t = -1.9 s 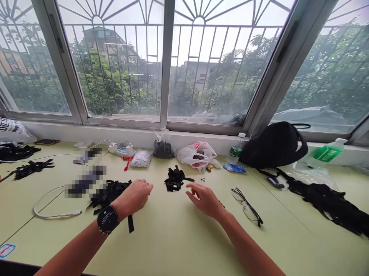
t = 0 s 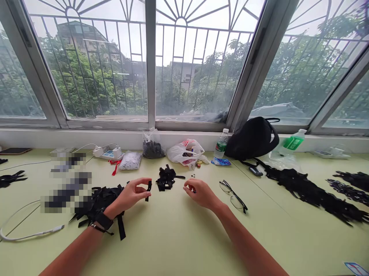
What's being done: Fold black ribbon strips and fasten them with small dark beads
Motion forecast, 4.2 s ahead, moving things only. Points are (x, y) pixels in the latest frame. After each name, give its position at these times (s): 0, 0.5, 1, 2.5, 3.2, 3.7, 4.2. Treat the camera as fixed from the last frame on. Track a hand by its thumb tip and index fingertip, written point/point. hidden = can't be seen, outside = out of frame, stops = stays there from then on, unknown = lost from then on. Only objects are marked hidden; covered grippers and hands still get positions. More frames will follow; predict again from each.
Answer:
black ribbon strip: (149, 189) (161, 198) (162, 205) (157, 202) (157, 201) (159, 202) (162, 208)
left hand: (153, 193)/(153, 182) (163, 203)/(161, 185) (168, 211)/(166, 205) (161, 198)/(161, 198) (162, 197)/(160, 197) (162, 199)/(161, 198) (166, 204)/(165, 204)
right hand: (186, 187)/(186, 190) (167, 205)/(163, 192) (164, 211)/(159, 195) (198, 184)/(198, 184) (175, 209)/(172, 210) (171, 210)/(169, 212) (166, 208)/(169, 210)

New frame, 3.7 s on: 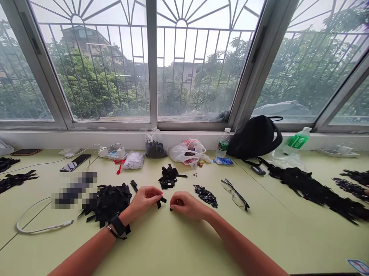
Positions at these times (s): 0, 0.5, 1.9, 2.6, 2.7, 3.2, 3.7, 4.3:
black ribbon strip: (161, 200) (164, 207) (170, 208) (165, 207) (167, 207) (169, 205) stops
left hand: (165, 197)/(164, 196) (168, 202)/(167, 202) (160, 208)/(167, 212) (167, 211)/(172, 211) (168, 212)/(173, 212) (167, 214)/(175, 209) (169, 214)/(174, 213) (169, 214)/(175, 213)
right hand: (173, 209)/(172, 210) (169, 207)/(171, 208) (180, 208)/(182, 210) (175, 209)/(172, 207) stops

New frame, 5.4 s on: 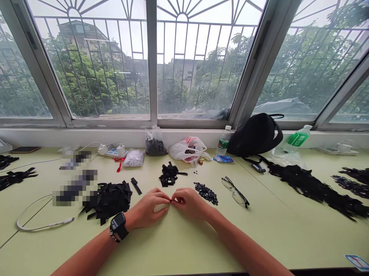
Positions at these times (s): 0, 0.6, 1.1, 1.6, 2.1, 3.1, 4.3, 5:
black ribbon strip: (171, 201) (172, 200) (172, 200) (171, 199) (170, 192) (168, 192) (168, 191) (167, 196)
left hand: (168, 210)/(175, 208) (166, 208)/(173, 205) (168, 207)/(173, 206) (163, 204)/(169, 207) (163, 196)/(169, 199) (161, 193)/(167, 196) (163, 194)/(168, 195) (162, 198)/(168, 197)
right hand: (177, 203)/(173, 205) (176, 204)/(173, 203) (177, 203)/(175, 203) (177, 203)/(173, 197) (175, 193)/(173, 196) (172, 197)/(168, 184) (177, 196)/(172, 197) (176, 197)/(171, 198)

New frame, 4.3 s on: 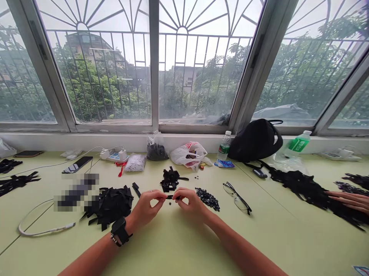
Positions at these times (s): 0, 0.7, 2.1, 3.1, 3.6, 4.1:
black ribbon strip: (170, 197) (168, 202) (170, 205) (168, 204) (171, 204) (173, 203)
left hand: (164, 201)/(169, 201) (163, 204)/(170, 203) (167, 209)/(173, 207) (164, 206)/(164, 208) (173, 228)/(178, 202) (173, 228)/(179, 206)
right hand: (179, 202)/(173, 203) (177, 204)/(172, 204) (179, 206)/(172, 208) (175, 207)/(175, 212) (175, 206)/(176, 213) (181, 198)/(183, 204)

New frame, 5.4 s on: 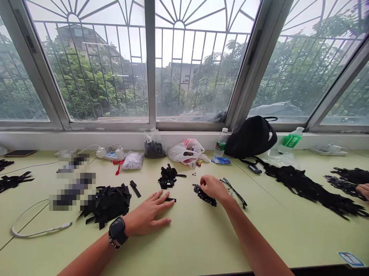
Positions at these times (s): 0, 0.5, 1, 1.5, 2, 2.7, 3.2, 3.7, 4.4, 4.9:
small dark bead: hidden hidden (192, 176) hidden hidden hidden (168, 198) (170, 202) hidden hidden
left hand: (170, 224)/(176, 203) (170, 224)/(176, 203) (171, 225)/(176, 203) (170, 225)/(177, 206) (170, 224)/(176, 204) (170, 223)/(177, 205) (171, 224)/(172, 201) (170, 224)/(173, 195) (168, 219)/(174, 199) (168, 219)/(176, 201)
right hand: (203, 186)/(202, 186) (203, 187)/(202, 187) (194, 179)/(194, 181) (172, 201)/(171, 206) (177, 200)/(172, 204) (173, 198)/(170, 199) (168, 199)/(168, 199) (171, 205)/(171, 205) (172, 204)/(174, 204) (169, 200)/(173, 202)

